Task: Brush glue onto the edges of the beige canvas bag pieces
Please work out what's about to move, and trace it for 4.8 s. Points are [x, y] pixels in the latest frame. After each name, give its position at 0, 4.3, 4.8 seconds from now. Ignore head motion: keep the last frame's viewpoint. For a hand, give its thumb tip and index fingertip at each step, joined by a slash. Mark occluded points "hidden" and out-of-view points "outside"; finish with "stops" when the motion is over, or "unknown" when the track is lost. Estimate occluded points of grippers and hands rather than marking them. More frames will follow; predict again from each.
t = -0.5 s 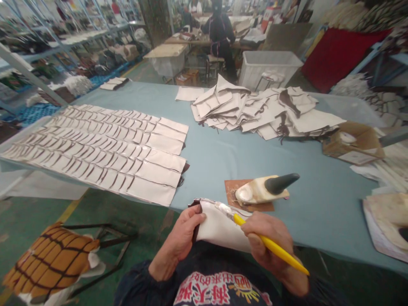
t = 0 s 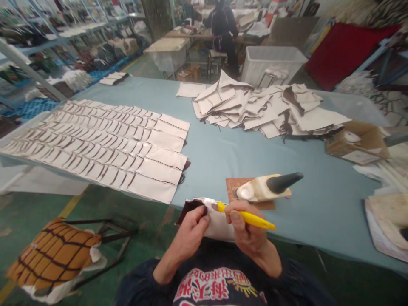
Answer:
beige canvas bag piece: [214, 219] hidden [187, 117]
yellow-handled glue brush: [241, 216] hidden [341, 220]

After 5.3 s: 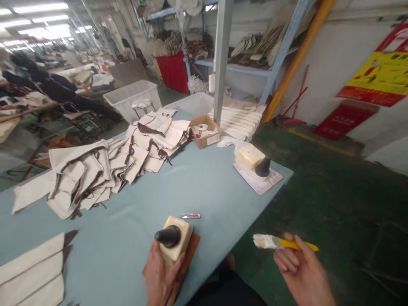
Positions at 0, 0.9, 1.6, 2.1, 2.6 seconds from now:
yellow-handled glue brush: [284, 244] [272, 232] [327, 208] [337, 208] [307, 196]
glue pot with black cone on brown board: [175, 242] [191, 234] [226, 188] [228, 168] [228, 174]
left hand: [176, 256]/[160, 241] [192, 245]/[178, 228] [233, 192]/[215, 182] [239, 171]/[222, 164] [207, 207]/[205, 200]
right hand: [291, 234]/[285, 241] [279, 222]/[274, 231] [333, 198]/[327, 208] [341, 199]/[339, 210] [308, 186]/[310, 196]

